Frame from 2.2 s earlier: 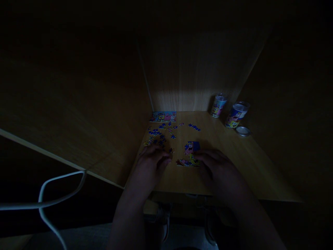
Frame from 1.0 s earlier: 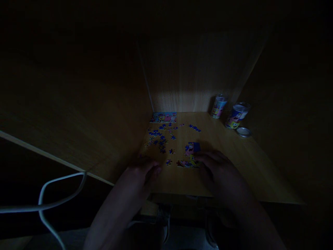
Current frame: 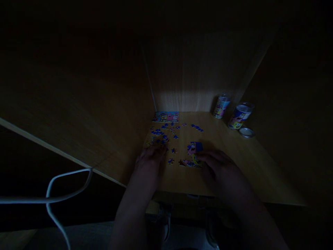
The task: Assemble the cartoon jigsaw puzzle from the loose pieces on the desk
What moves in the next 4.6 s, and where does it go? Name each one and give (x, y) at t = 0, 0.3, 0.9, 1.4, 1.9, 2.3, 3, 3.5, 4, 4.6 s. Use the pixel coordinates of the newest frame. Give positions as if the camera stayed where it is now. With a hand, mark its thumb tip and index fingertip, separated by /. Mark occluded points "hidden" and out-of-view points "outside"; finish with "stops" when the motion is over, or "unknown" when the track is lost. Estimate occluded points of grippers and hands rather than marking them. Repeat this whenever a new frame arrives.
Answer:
dark blue puzzle piece: (165, 150) (164, 156) (170, 158) (179, 159) (178, 160) (178, 162) stops
left hand: (161, 158)/(167, 150) (161, 159)/(164, 161) (168, 158)/(169, 159) (176, 158)/(180, 156) (175, 159)/(177, 160) (176, 159)/(177, 163) (175, 158)/(176, 163) (161, 153)/(164, 152) (168, 162)/(171, 161) (164, 159)/(174, 149)

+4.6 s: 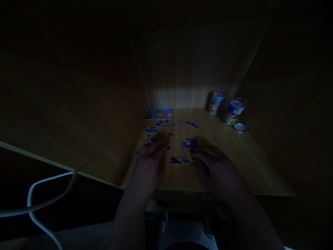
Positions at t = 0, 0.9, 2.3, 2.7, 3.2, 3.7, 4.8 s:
blue and yellow puzzle piece: (169, 148) (169, 148) (174, 154) (173, 155) stops
left hand: (158, 158)/(168, 147) (161, 156)/(171, 144) (169, 154)/(173, 155) (168, 154)/(173, 156) (166, 154)/(173, 156) (166, 156)/(175, 159) (143, 155)/(152, 143)

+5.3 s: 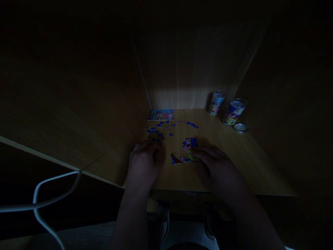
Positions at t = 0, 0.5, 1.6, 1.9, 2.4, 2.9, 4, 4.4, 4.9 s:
blue patterned puzzle piece: (157, 151) (157, 151) (166, 148) stops
yellow and blue puzzle piece: hidden hidden hidden hidden (157, 153) (172, 149) stops
left hand: (156, 153)/(160, 151) (149, 153)/(155, 146) (163, 151)/(163, 152) (146, 155)/(154, 148) (154, 153)/(155, 153) (167, 151)/(168, 152) (169, 150)/(173, 150) stops

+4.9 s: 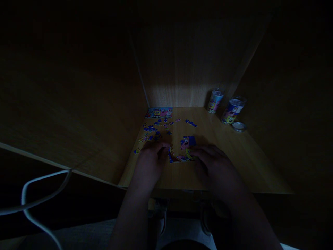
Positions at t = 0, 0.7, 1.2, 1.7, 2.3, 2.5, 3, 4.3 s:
yellow and blue puzzle piece: (171, 147) (171, 147) (170, 147) (167, 146) (165, 144) (161, 144) hidden hidden
left hand: (166, 149)/(171, 149) (166, 149)/(172, 150) (166, 149)/(170, 149) (164, 147)/(170, 144) (161, 144)/(162, 144) (159, 144)/(159, 146) (149, 151)/(151, 148) (163, 147)/(164, 144)

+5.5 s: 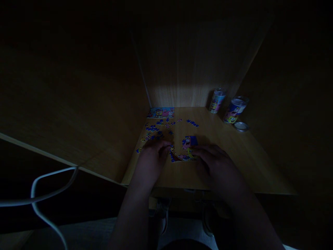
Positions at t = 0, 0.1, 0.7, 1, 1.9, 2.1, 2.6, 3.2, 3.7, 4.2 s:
left hand: (167, 148)/(172, 147) (168, 148)/(173, 147) (166, 152)/(176, 153) (167, 152)/(176, 154) (184, 208)/(193, 212) (175, 188)/(181, 193) (154, 151)/(155, 150) (147, 154)/(153, 141) (155, 151)/(154, 151) (157, 152)/(156, 151)

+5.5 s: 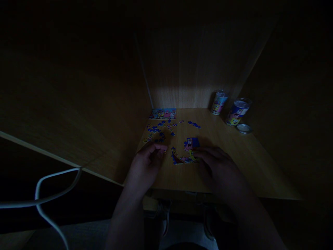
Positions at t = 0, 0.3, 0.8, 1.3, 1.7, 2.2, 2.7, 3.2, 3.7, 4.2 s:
pink and yellow puzzle piece: (163, 151) (170, 152) (179, 154) (183, 156) (183, 153) (182, 157) (186, 153) stops
left hand: (164, 150)/(167, 151) (168, 153)/(173, 151) (175, 157)/(182, 152) (170, 157)/(175, 156) (176, 159)/(177, 156) (180, 158)/(183, 156) (161, 154)/(165, 154) (177, 166)/(179, 158) (177, 167)/(181, 162) (178, 166)/(181, 162)
right hand: (201, 163)/(193, 156) (203, 163)/(193, 155) (183, 160)/(178, 157) (187, 156)/(182, 154) (189, 155)/(185, 152) (186, 158)/(184, 155) (189, 154)/(188, 155) (189, 154)/(187, 153) stops

